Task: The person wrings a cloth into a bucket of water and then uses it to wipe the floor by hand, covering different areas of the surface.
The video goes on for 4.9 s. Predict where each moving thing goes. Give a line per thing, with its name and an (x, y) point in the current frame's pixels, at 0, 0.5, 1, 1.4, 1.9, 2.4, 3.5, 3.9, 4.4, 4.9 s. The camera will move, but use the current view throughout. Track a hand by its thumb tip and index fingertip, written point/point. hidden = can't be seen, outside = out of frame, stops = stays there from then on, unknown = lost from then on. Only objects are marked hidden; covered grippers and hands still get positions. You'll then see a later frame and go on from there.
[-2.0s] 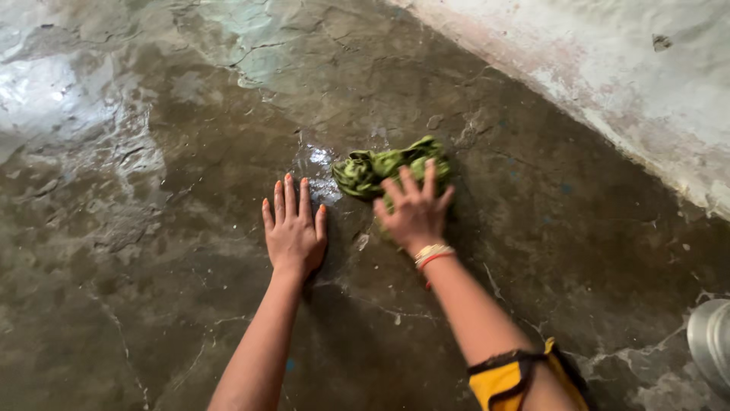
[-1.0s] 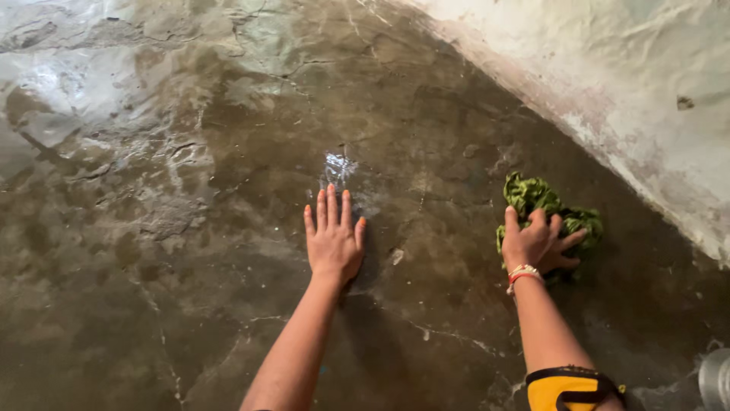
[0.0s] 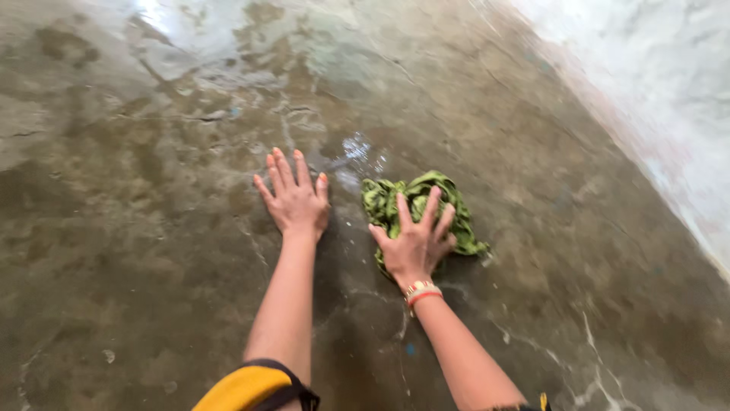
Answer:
green cloth: (420, 217) (389, 139) (391, 155) (378, 152) (371, 136) (394, 180) (391, 148) (548, 201) (424, 203) (481, 215)
right hand: (375, 228)/(401, 192) (343, 139)/(361, 115) (347, 187)/(359, 155) (336, 172)/(340, 145) (344, 158)/(347, 132) (357, 196)/(365, 169) (364, 165)/(369, 136) (529, 190)/(549, 185) (401, 209)/(417, 191) (460, 218)/(476, 201)

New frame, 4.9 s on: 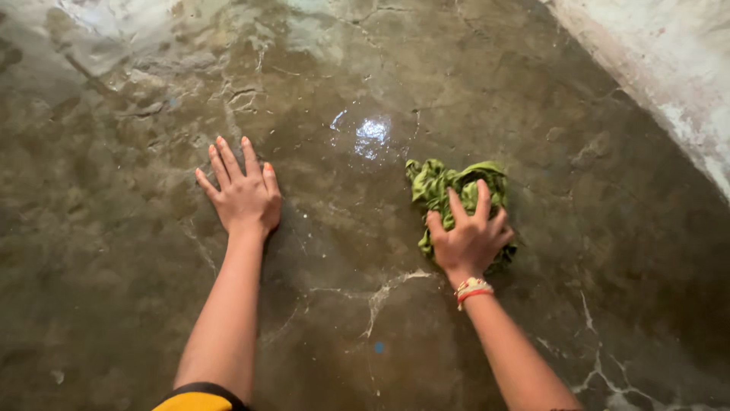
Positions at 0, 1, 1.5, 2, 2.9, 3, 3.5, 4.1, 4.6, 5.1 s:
green cloth: (461, 205) (436, 157) (412, 192) (362, 130) (334, 132) (337, 141) (329, 139) (337, 165) (329, 133) (489, 166)
right hand: (437, 211)/(455, 189) (410, 172)/(415, 142) (383, 202)/(394, 168) (331, 144)/(336, 106) (307, 150)/(310, 115) (310, 168)/(312, 132) (297, 157)/(298, 125) (306, 191)/(302, 155) (304, 154)/(297, 120) (472, 176)/(483, 138)

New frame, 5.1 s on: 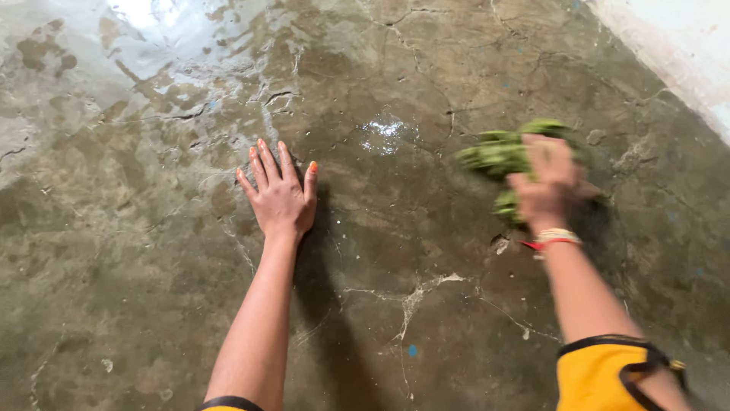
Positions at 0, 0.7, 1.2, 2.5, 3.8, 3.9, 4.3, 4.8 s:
green cloth: (530, 167) (382, 175) (533, 176) (215, 224) (391, 136) (379, 145) (194, 230) (341, 111)
left hand: (313, 168)/(277, 143) (315, 170)/(284, 142) (292, 205)/(269, 170) (111, 239)/(63, 227) stops
right hand: (511, 176)/(525, 137) (349, 198)/(350, 159) (512, 168)/(544, 135) (183, 258)/(158, 222) (365, 131)/(384, 102) (344, 140)/(366, 111) (173, 254)/(153, 215) (326, 119)/(331, 86)

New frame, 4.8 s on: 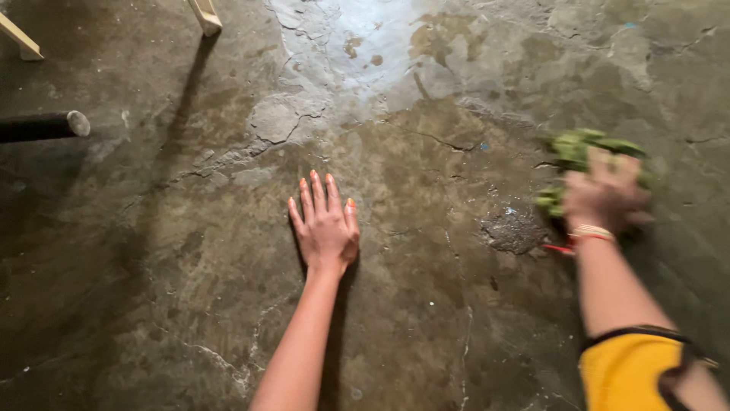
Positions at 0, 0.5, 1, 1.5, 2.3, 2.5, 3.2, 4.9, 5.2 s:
green cloth: (593, 177) (490, 126) (479, 125) (446, 130) (390, 139) (563, 181) (425, 231) (708, 271) (587, 193)
left hand: (349, 203)/(325, 174) (351, 201)/(327, 172) (352, 201)/(325, 172) (348, 199)/(322, 170) (351, 206)/(325, 180) (342, 207)/(314, 179) (337, 223)/(316, 193) (338, 224)/(315, 194) (339, 209)/(307, 183)
right hand: (573, 178)/(594, 150) (450, 130)/(468, 101) (470, 143)/(468, 117) unknown

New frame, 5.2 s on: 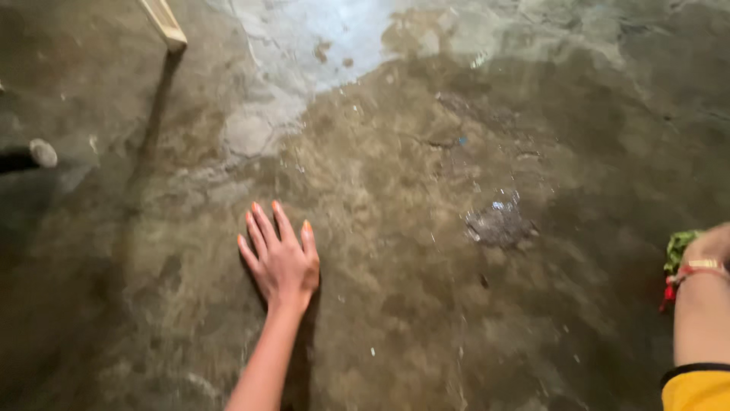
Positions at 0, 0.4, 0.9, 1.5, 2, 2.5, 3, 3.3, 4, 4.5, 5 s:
green cloth: (553, 190) (427, 116) (478, 110) (510, 104) (398, 144) (726, 266) (399, 262) (521, 223) (399, 277) (444, 204) (449, 202)
left hand: (306, 222)/(271, 198) (307, 226)/(274, 202) (307, 224)/(275, 200) (306, 227)/(275, 204) (305, 229)/(275, 207) (305, 229)/(275, 206) (304, 227)/(275, 205) (302, 233)/(273, 210) (307, 242)/(281, 218) (304, 269)/(287, 237) (300, 273)/(279, 240)

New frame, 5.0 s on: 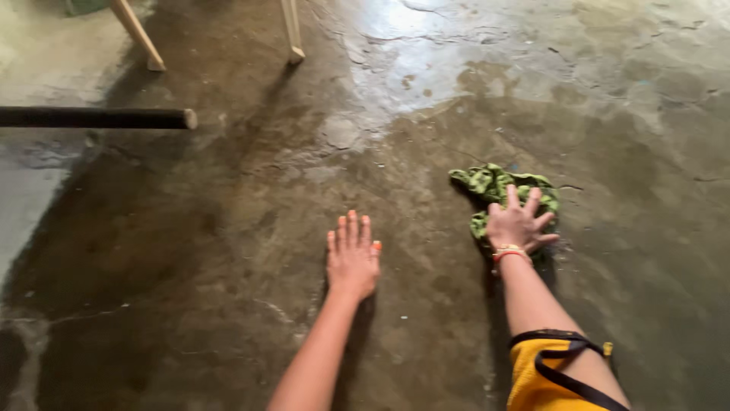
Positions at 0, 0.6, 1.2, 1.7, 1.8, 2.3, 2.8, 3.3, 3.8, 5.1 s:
green cloth: (510, 205) (437, 221) (261, 255) (399, 185) (454, 175) (309, 183) (338, 171) (419, 152) (233, 243) (34, 337)
left hand: (376, 245)/(362, 216) (198, 246)/(153, 240) (207, 257)/(164, 254) (206, 256)/(165, 249) (205, 256)/(164, 249) (202, 259)/(160, 253) (197, 262)/(155, 255) (201, 252)/(159, 247) (199, 270)/(162, 251) (48, 382)/outside
right hand: (493, 207)/(512, 185) (406, 227)/(422, 205) (247, 291)/(239, 259) (391, 196)/(401, 171) (437, 179)/(455, 159) (283, 207)/(285, 181) (339, 198)/(331, 172) (391, 157)/(403, 137) (247, 287)/(222, 263) (48, 371)/(13, 366)

